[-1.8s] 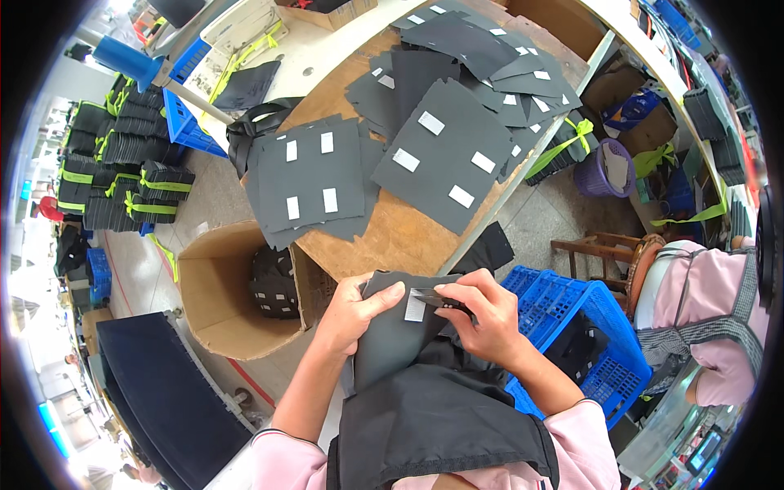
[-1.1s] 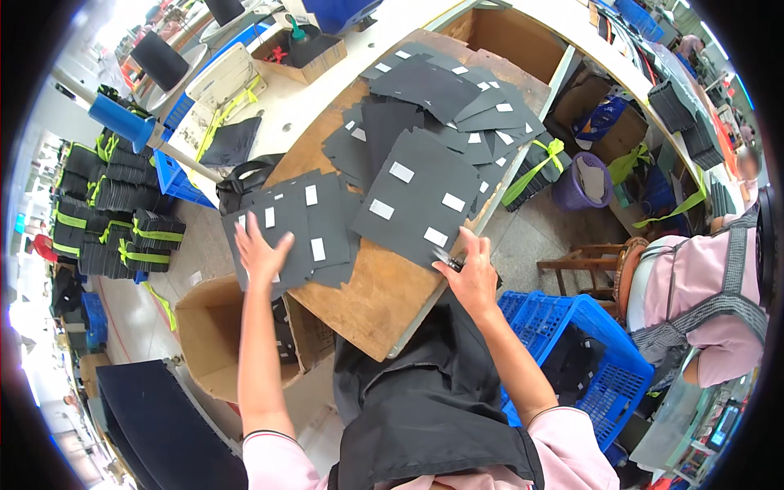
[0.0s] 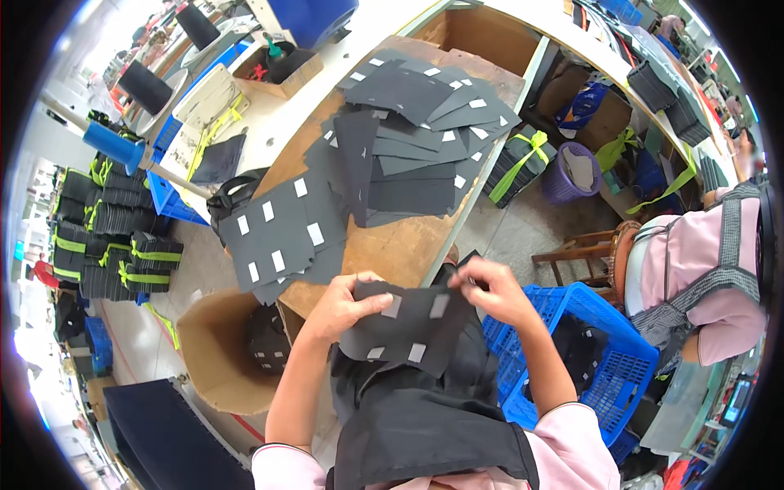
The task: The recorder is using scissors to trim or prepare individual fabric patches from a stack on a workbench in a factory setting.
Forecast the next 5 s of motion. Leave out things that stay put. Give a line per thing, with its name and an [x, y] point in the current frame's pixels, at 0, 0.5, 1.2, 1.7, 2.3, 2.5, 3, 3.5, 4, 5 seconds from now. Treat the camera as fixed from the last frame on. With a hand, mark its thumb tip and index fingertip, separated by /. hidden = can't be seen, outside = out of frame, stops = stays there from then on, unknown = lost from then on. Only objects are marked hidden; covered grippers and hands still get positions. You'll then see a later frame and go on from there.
thread snips with orange tie: [467, 282] [416, 314] [417, 314] [424, 300] [424, 269] [424, 290] [395, 309] [397, 312] [395, 302] [411, 295]
dark fabric panel with white patches: [404, 326] [374, 342] [371, 346] [372, 339] [390, 356] [376, 356] [339, 348] [343, 352] [343, 362] [325, 336]
left hand: [394, 305]/[392, 294] [368, 298]/[377, 303] [370, 304]/[382, 311] [370, 300]/[380, 308] [384, 295]/[390, 292] [389, 306]/[389, 294] [349, 320]/[350, 302] [356, 324]/[355, 311] [363, 322]/[364, 305] [296, 310]/[298, 303]
right hand: [470, 290]/[460, 279] [417, 322]/[417, 301] [418, 320]/[415, 304] [424, 309]/[422, 290] [414, 279]/[428, 281] [404, 285]/[404, 274] [390, 317]/[387, 292] [392, 315]/[387, 300] [395, 307]/[389, 294] [393, 292]/[409, 305]

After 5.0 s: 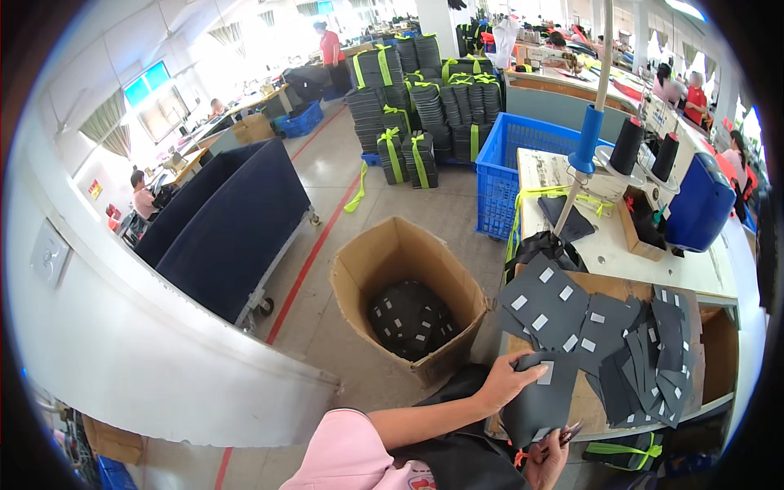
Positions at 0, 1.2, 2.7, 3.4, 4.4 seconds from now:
thread snips with orange tie: [567, 435] [578, 426] [554, 424] [556, 432] [558, 436]
dark fabric panel with white patches: [539, 398] [526, 427] [509, 420] [511, 422] [518, 425]
left hand: [545, 367]/[545, 365] [558, 428]/[562, 421] [537, 407]/[530, 412] [536, 411]/[534, 413] [543, 409]/[536, 412]
right hand: [565, 422]/[558, 437] [569, 418]/[566, 421] [553, 431]/[567, 418] [550, 442]/[563, 430] [545, 434]/[565, 426]

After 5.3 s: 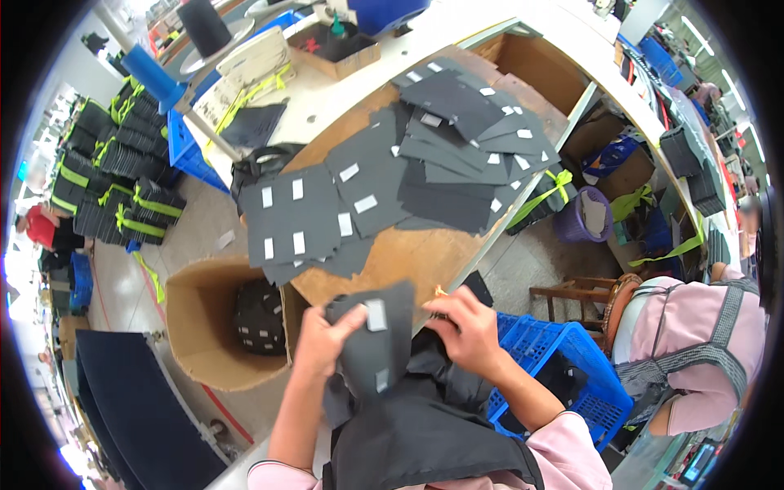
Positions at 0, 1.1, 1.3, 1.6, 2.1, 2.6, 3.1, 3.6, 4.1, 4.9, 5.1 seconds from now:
thread snips with orange tie: [435, 314] [425, 170] [461, 207] [395, 352] [451, 297] [441, 296] [409, 316] [410, 328] [411, 326] [422, 308] [413, 331]
dark fabric panel with white patches: [374, 339] [296, 207] [288, 206] stops
dark fabric panel with white patches: [369, 180] [390, 170] [386, 159] [408, 287] [386, 362] [398, 364] [362, 367] [369, 365] [367, 362] [353, 358] [351, 359]
left hand: [365, 311]/[361, 301] [332, 195]/[310, 176] [326, 187]/[313, 175] [387, 296]/[389, 274] [424, 322]/[416, 304] [406, 300]/[407, 299] [363, 299]/[374, 300] [365, 312]/[374, 322] [368, 309]/[375, 322] [354, 314]/[360, 315] [351, 314]/[359, 315]
right hand: [427, 322]/[428, 308] [413, 168]/[413, 170] [438, 200]/[440, 198] [389, 349]/[380, 338] [432, 298]/[446, 301] [426, 297]/[424, 285] [405, 322]/[405, 297] [408, 334]/[408, 315] [410, 331]/[407, 317] [411, 317]/[420, 303] [404, 338]/[406, 318]

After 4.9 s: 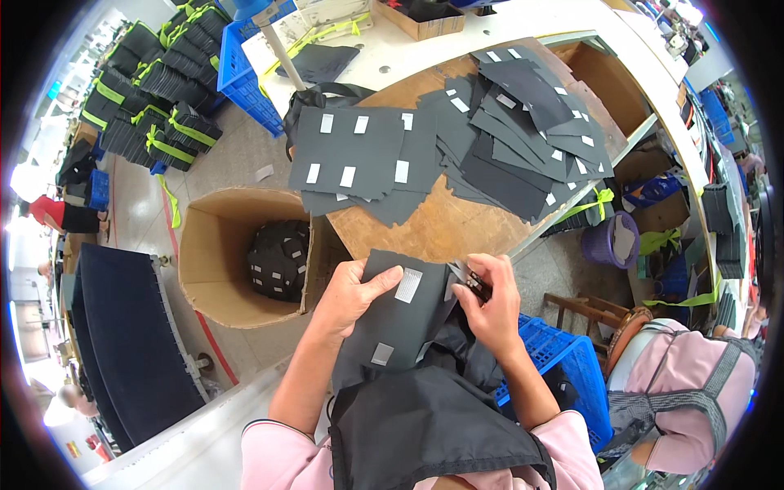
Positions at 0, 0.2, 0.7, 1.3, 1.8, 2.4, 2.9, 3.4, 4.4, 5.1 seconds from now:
thread snips with orange tie: [469, 281] [459, 301] [442, 294] [496, 274] [478, 285] [465, 309] [494, 294] [481, 288] [549, 167] [578, 196]
dark fabric panel with white patches: [394, 316] [392, 317] [405, 319] [423, 256] [431, 323] [419, 329] [418, 329] [446, 328] [357, 149] [349, 152]
dark fabric panel with white patches: [528, 89] [528, 89] [528, 89] [528, 89] [528, 89] [528, 89] [528, 89] [528, 89] [528, 89] [512, 154]
left hand: [402, 271]/[404, 273] [400, 270]/[404, 273] [411, 279]/[415, 283] [363, 326]/[378, 300] [445, 299]/[447, 246] [435, 289]/[436, 289] [432, 295]/[433, 295] [452, 307]/[453, 278] [369, 134]/[357, 92] [472, 165]/[442, 103]
right hand: [455, 287]/[468, 275] [446, 306]/[456, 286] [446, 300]/[451, 284] [476, 277]/[478, 282] [460, 294]/[451, 292] [463, 318]/[472, 297] [484, 300]/[491, 278] [463, 299]/[468, 295] [541, 165]/[554, 157] [556, 194]/[558, 193]

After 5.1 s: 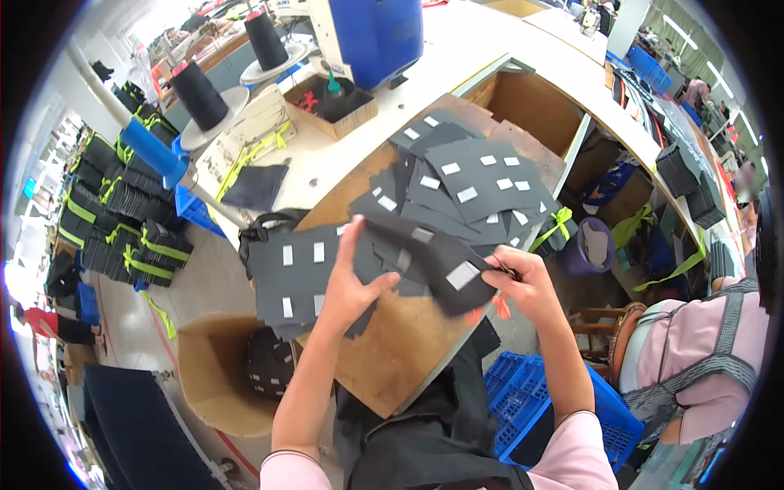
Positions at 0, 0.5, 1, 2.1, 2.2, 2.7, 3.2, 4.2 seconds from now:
thread snips with orange tie: [507, 271] [484, 342] [498, 353] [456, 374] [458, 372] [439, 389] [426, 386] [473, 374]
dark fabric panel with white patches: [431, 257] [448, 371] [404, 412] [413, 417] [415, 418] [417, 413] [407, 413] [394, 400]
left hand: [399, 278]/[361, 222] [418, 349]/[421, 298] [413, 380]/[417, 376] [418, 397]/[400, 385] [418, 398]/[401, 387] [414, 394]/[398, 384] [413, 396]/[400, 379] [389, 379]/[382, 347]
right hand: [484, 278]/[487, 275] [473, 366]/[469, 356] [484, 350]/[495, 331] [448, 389]/[452, 378] [443, 386]/[449, 379] [444, 395]/[446, 383] [440, 391]/[439, 383] [460, 375]/[462, 363]

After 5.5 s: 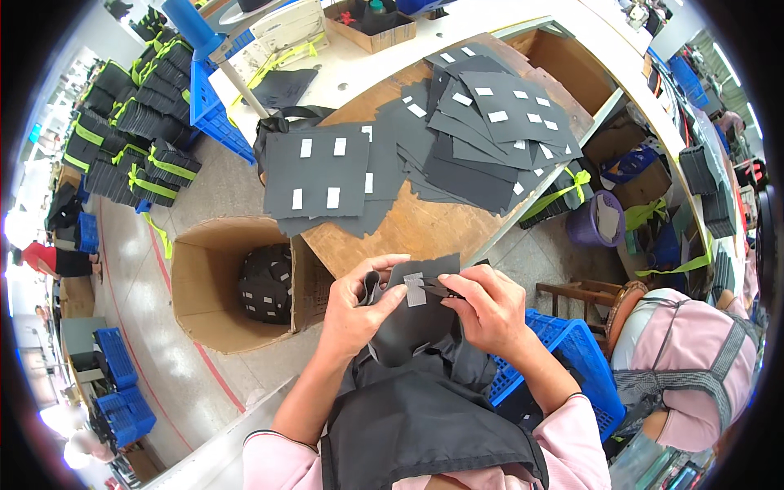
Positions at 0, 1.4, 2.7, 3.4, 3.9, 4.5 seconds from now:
thread snips with orange tie: [439, 290] [465, 283] [491, 297] [450, 302] [506, 205] [481, 137]
dark fabric panel with white patches: [412, 311] [425, 293] [418, 317] [409, 315] [356, 208] [319, 179]
left hand: [404, 290]/[405, 258] [424, 300]/[389, 225] [409, 303]/[405, 297] [406, 284]/[394, 275] [326, 188]/[310, 170] [353, 195]/[338, 170]
right hand: [449, 299]/[449, 276] [443, 290]/[455, 283] [478, 300]/[498, 274] [442, 311]/[453, 292] [497, 211]/[511, 193] [489, 143]/[496, 138]

